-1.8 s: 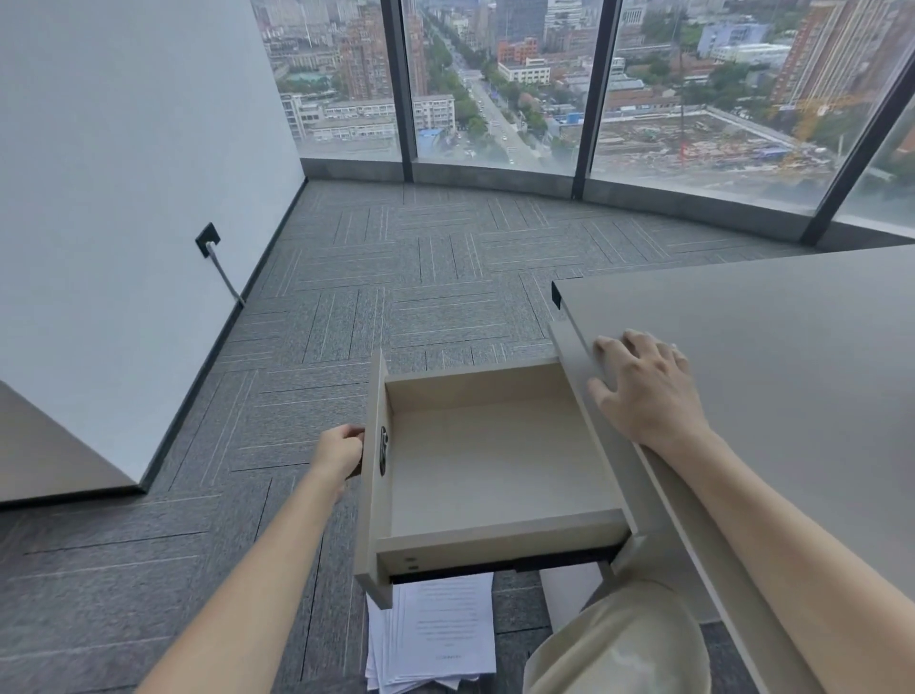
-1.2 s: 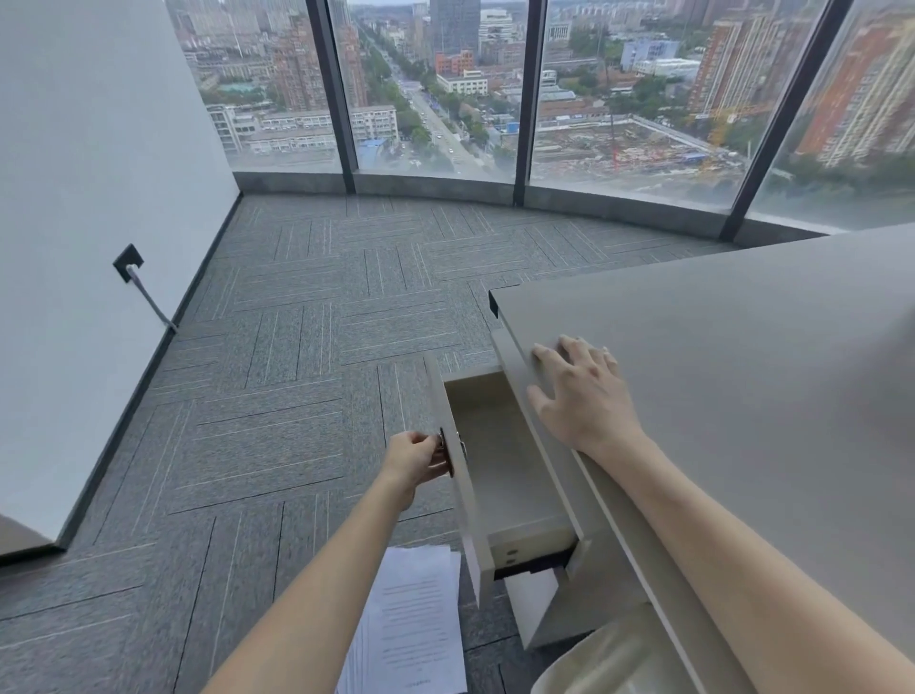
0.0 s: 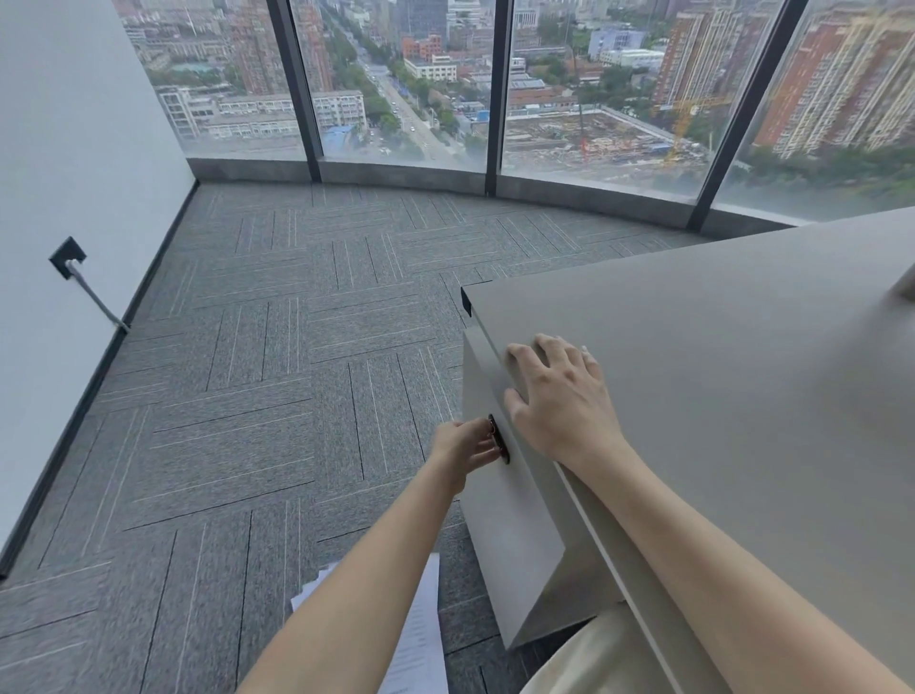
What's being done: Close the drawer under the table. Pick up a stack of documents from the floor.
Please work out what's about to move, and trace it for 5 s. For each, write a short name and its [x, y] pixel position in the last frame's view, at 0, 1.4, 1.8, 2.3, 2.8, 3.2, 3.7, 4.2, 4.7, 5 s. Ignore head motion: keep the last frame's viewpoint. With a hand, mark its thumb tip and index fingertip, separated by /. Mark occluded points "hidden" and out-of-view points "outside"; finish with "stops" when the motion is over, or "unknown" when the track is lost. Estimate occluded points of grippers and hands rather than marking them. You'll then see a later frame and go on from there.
stack of printed documents: [400, 637] [400, 637] [400, 637] [400, 637] [400, 637] [373, 627] [376, 626] [372, 626] [370, 620] [359, 602]
left hand: [496, 428]/[497, 431] [366, 530]/[363, 535] [275, 614]/[277, 610] [258, 633]/[262, 621] [309, 632]/[303, 631] [309, 650]/[298, 643] [320, 645]/[313, 626] [343, 634]/[330, 629] [331, 624]/[327, 611] [321, 608]/[315, 593]
right hand: [512, 389]/[511, 355] [486, 472]/[491, 450] [394, 584]/[403, 544] [339, 582]/[349, 566] [390, 597]/[402, 590] [420, 609]/[435, 605] [415, 615]/[437, 595] [406, 622]/[427, 590] [404, 607]/[427, 599] [394, 594]/[404, 594]

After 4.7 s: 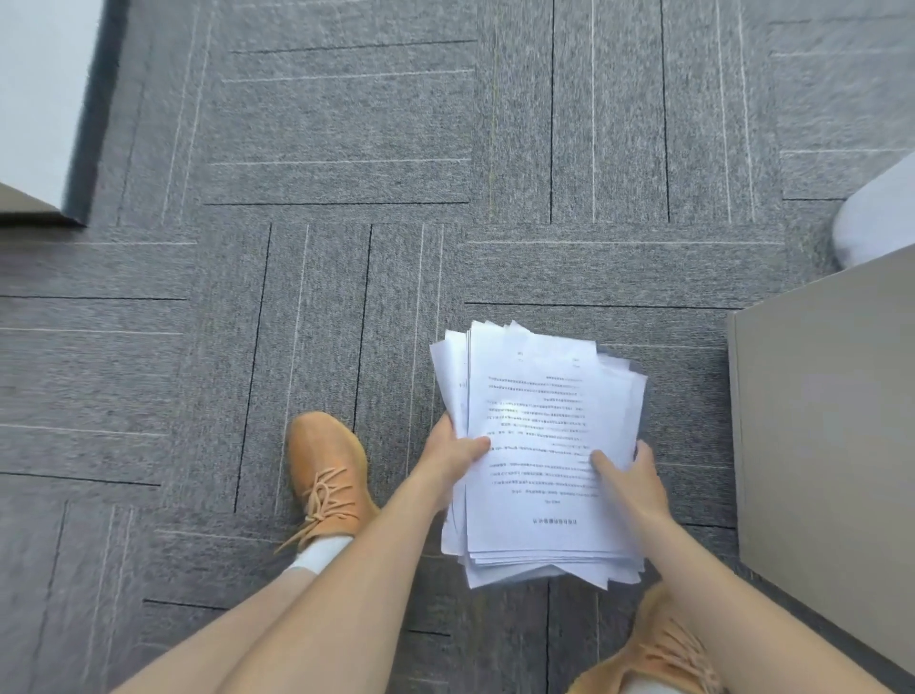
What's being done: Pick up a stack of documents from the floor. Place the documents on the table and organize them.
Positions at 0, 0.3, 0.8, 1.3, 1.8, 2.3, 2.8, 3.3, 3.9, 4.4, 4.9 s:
stack of printed documents: [540, 452] [540, 440] [785, 315] hidden hidden hidden hidden hidden hidden hidden hidden
left hand: [486, 445]/[478, 418] [480, 434]/[471, 404] [422, 239]/[459, 144] unknown
right hand: [596, 452]/[627, 445] [597, 445]/[606, 440] outside unknown

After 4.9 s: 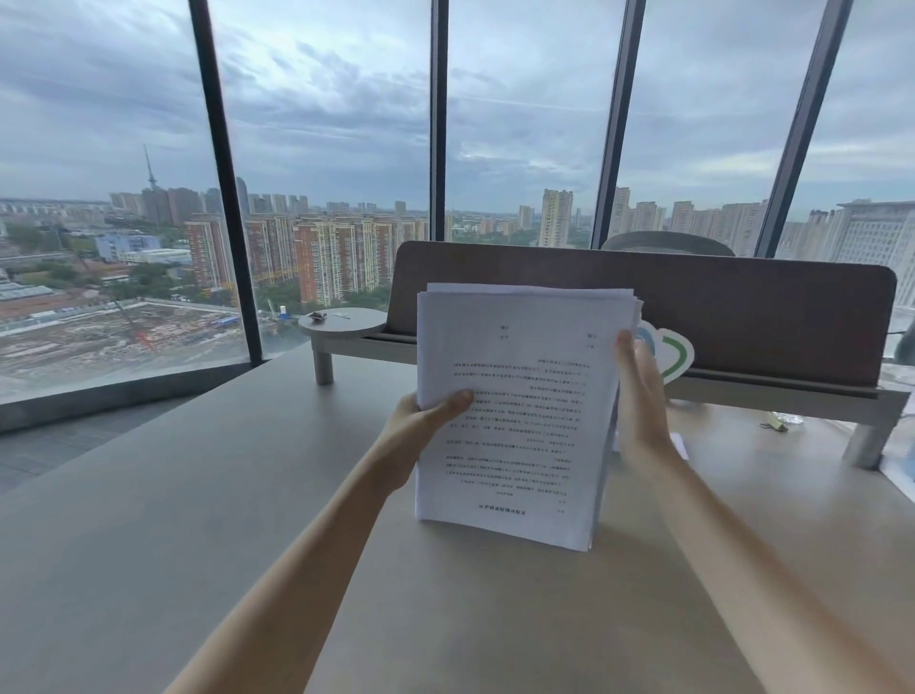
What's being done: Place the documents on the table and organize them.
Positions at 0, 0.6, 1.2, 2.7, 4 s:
stack of printed documents: [520, 415] [515, 409] [515, 401] [306, 454] [275, 425]
left hand: [471, 399]/[474, 397] [477, 401]/[460, 383] [479, 445]/[477, 441] [236, 464]/[247, 475] [210, 420]/[207, 420]
right hand: [615, 326]/[596, 349] [565, 386]/[583, 379] [559, 414]/[576, 404] [377, 461]/[365, 462] [324, 430]/[317, 438]

